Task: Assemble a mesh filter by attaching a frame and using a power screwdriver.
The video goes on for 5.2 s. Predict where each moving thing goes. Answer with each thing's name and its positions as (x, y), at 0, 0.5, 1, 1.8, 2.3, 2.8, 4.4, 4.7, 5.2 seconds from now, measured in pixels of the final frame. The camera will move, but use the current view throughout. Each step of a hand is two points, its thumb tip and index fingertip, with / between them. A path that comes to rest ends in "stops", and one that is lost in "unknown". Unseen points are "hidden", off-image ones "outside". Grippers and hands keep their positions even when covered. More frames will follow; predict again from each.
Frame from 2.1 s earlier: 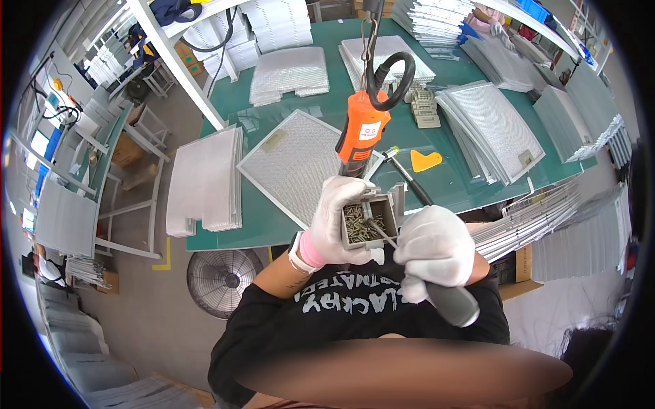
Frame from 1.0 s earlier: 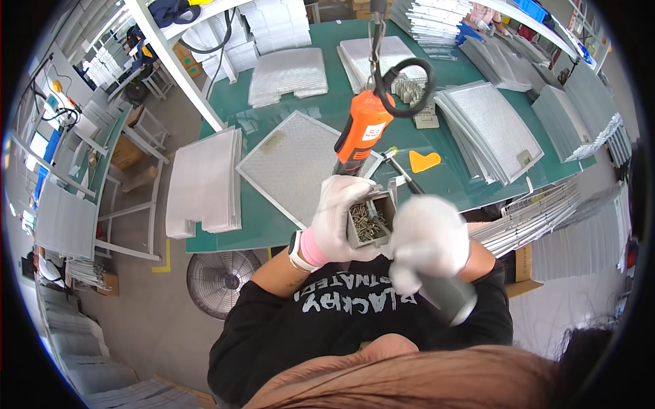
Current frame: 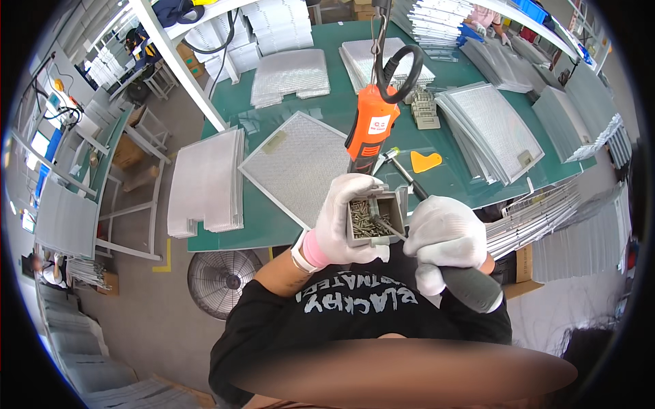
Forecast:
grey-handled manual screwdriver: (452, 274) (463, 182) (424, 290) (423, 291) (471, 247) (434, 287) (477, 242) (464, 257) (457, 258)
right hand: (417, 266)/(423, 257) (438, 195)/(433, 203) (393, 287)/(405, 269) (391, 283)/(405, 271) (428, 241)/(435, 247) (397, 286)/(408, 270) (446, 228)/(449, 243) (427, 259)/(432, 262) (420, 256)/(430, 258)

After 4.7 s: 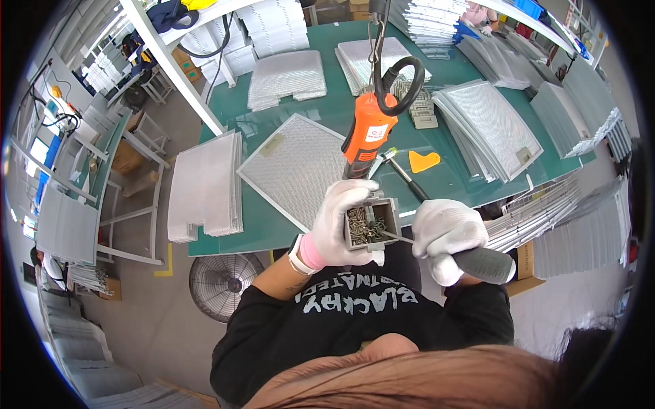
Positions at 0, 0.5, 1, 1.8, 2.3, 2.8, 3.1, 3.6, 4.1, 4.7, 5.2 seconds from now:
grey screw feeder box with hinged lid: (372, 224) (373, 225) (374, 226) (372, 226) (374, 225) (375, 225) (373, 224) (373, 226) (379, 217) (389, 226) (381, 218)
orange power screwdriver: (369, 134) (371, 131) (380, 131) (376, 132) (376, 129) (377, 130) (375, 128) (375, 129) (376, 125) (387, 132) (371, 122)
grey-handled manual screwdriver: (461, 258) (453, 259) (459, 259) (449, 270) (456, 256) (480, 255) (472, 261) (465, 270) (424, 209) (416, 205) (409, 198)
left hand: (382, 255)/(366, 191) (386, 259)/(371, 194) (387, 258)/(374, 195) (382, 255)/(372, 195) (388, 254)/(372, 192) (389, 257)/(372, 192) (388, 256)/(372, 194) (388, 257)/(371, 194) (393, 239)/(378, 192) (406, 241)/(392, 204) (397, 232)/(377, 191)
right hand: (424, 260)/(429, 262) (416, 258)/(426, 259) (426, 256)/(430, 261) (416, 263)/(433, 264) (426, 252)/(432, 254) (442, 262)/(448, 252) (445, 267)/(448, 253) (431, 263)/(437, 257) (406, 223)/(409, 223) (399, 235)/(401, 235) (394, 228)/(396, 233)

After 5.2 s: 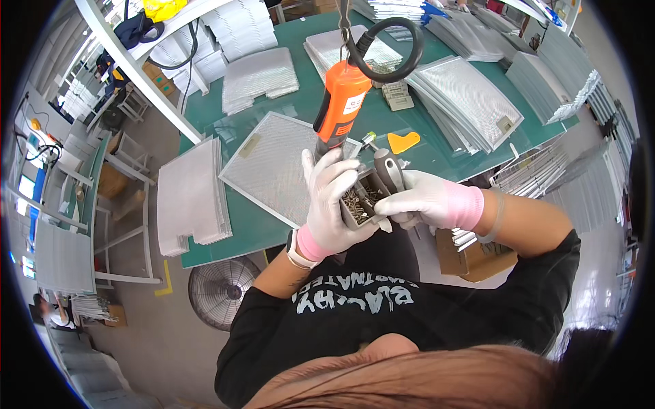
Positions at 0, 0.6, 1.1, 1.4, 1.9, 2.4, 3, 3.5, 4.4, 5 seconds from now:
grey screw feeder box with hinged lid: (364, 200) (367, 202) (367, 201) (365, 201) (371, 203) (365, 197) (366, 198) (365, 196) (351, 189) (352, 180)
orange power screwdriver: (342, 106) (346, 106) (345, 105) (344, 104) (353, 114) (347, 110) (346, 109) (343, 108) (329, 105) (347, 82)
grey-handled manual screwdriver: (390, 177) (392, 175) (391, 174) (390, 174) (395, 176) (388, 172) (387, 171) (432, 171) (426, 221) (423, 238)
left hand: (383, 213)/(356, 174) (384, 215)/(362, 175) (384, 215)/(360, 176) (384, 217)/(355, 172) (390, 220)/(365, 180) (386, 215)/(357, 175) (382, 213)/(359, 177) (380, 210)/(356, 174) (371, 206)/(346, 168) (366, 210)/(345, 146)
right hand: (379, 209)/(382, 214) (377, 193)/(383, 205) (378, 192)/(381, 205) (373, 195)/(380, 210) (378, 211)/(379, 212) (376, 205)/(377, 208) (369, 183)/(373, 197) (400, 186)/(403, 187) (438, 274)/(439, 268) (414, 256)/(408, 252)

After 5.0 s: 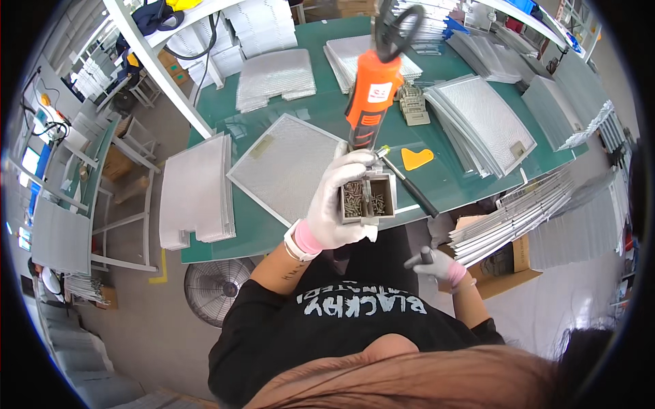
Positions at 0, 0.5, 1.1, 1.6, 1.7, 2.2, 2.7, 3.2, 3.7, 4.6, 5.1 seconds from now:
grey screw feeder box with hinged lid: (367, 198) (367, 215) (370, 218) (369, 224) (370, 222) (380, 214) (380, 216) (391, 215) (384, 212) (380, 207) (353, 145)
orange power screwdriver: (372, 97) (375, 102) (380, 107) (377, 111) (377, 109) (383, 106) (383, 107) (386, 105) (387, 97) (390, 101) (370, 57)
grey-handled manual screwdriver: (427, 257) (440, 167) stops
left hand: (378, 230)/(364, 164) (377, 244)/(363, 177) (378, 255)/(370, 187) (376, 260)/(370, 196) (378, 255)/(370, 193) (389, 248)/(379, 187) (389, 243)/(379, 187) (404, 238)/(390, 182) (399, 234)/(367, 164) (370, 221)/(341, 145) (334, 146)/(328, 103)
right hand: (415, 273)/(409, 268) (439, 174)/(444, 155) (432, 201)/(382, 179) (436, 220)/(402, 190) (441, 220)/(411, 189) (451, 217)/(428, 183) (463, 193)/(447, 163) (427, 176)/(431, 172) (364, 208)/(376, 163) (384, 218)/(372, 182) (356, 158)/(354, 126)

